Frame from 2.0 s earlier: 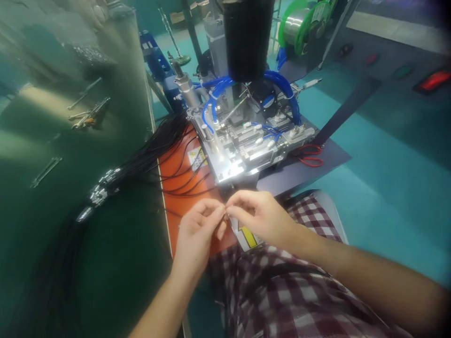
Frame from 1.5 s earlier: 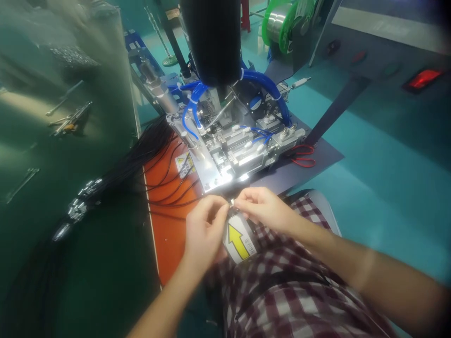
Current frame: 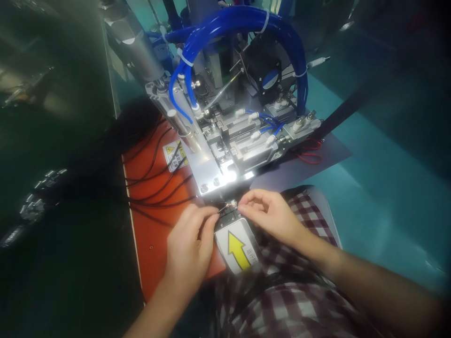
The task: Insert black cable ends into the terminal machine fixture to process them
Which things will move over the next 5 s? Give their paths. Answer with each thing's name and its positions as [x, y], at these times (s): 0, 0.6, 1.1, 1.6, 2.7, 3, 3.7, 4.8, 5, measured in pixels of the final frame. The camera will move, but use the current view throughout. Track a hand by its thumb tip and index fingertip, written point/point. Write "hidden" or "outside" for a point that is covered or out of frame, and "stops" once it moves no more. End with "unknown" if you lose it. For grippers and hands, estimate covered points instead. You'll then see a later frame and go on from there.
black cable with stripped wire end: [227, 208] [231, 205] [234, 204] [237, 204] [235, 203] [236, 202] [235, 204] [229, 205] [230, 205]
left hand: [213, 216]/[219, 214] [213, 221]/[226, 208] [215, 219]/[227, 203] [213, 220]/[231, 204] [214, 222]/[228, 206] [215, 222]/[229, 205] [216, 221]/[230, 206] [217, 219]/[225, 207] [217, 219]/[224, 209]
right hand: [237, 208]/[239, 210] [237, 202]/[241, 207] [238, 201]/[242, 208] [237, 201]/[242, 208] [238, 203]/[242, 208] [241, 198]/[242, 203] [238, 200]/[241, 205] [238, 203]/[238, 208] [241, 199]/[240, 205]

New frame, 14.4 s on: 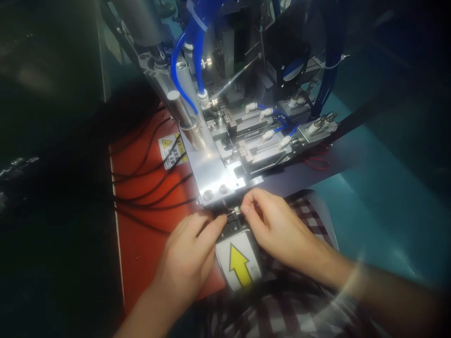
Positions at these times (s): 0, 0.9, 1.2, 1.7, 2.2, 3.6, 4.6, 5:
right hand: [247, 206]/[246, 215] [239, 212]/[235, 212] [247, 206]/[244, 213] [246, 204]/[243, 213] [246, 205]/[245, 214] [241, 204]/[245, 212] [245, 208]/[241, 214] [247, 208]/[243, 210]

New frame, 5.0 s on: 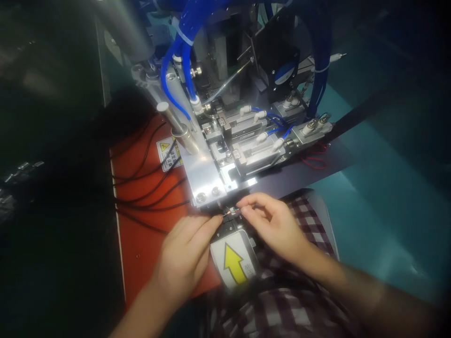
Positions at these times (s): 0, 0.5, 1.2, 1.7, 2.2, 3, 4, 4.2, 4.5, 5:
black cable with stripped wire end: [230, 212] [228, 215] [229, 215] [229, 216] [229, 215] [229, 216] [228, 216] [228, 217] [225, 217] [227, 223]
left hand: [208, 233]/[224, 221] [208, 232]/[223, 221] [208, 233]/[223, 222] [209, 233]/[223, 223] [208, 234]/[222, 222] [210, 234]/[222, 221] [209, 233]/[223, 223] [211, 232]/[219, 226] [212, 231]/[220, 225] [207, 241]/[219, 230]
right hand: [242, 208]/[238, 211] [240, 209]/[239, 216] [235, 207]/[239, 216] [242, 209]/[240, 215] [241, 205]/[236, 215] [244, 212]/[240, 214] [240, 207]/[241, 213] [242, 209]/[241, 210] [238, 208]/[239, 216] [246, 213]/[240, 222]

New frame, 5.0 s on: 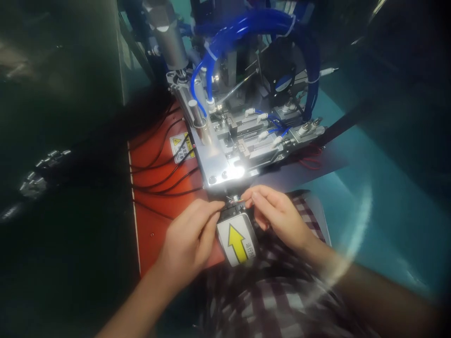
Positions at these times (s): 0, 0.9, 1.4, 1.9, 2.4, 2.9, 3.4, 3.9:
black cable with stripped wire end: [233, 204] [220, 232] [226, 227] [234, 214] [236, 203] stops
left hand: [215, 218]/[225, 208] [215, 229]/[213, 237] [229, 233]/[222, 229] [240, 211]/[231, 222] [222, 210]/[227, 210] [219, 209]/[225, 204] [216, 213]/[227, 203] [217, 213]/[229, 204]
right hand: [248, 195]/[243, 204] [222, 234]/[232, 248] [221, 232]/[228, 246] [237, 216]/[239, 224] [245, 199]/[250, 210] [243, 196]/[242, 201] stops

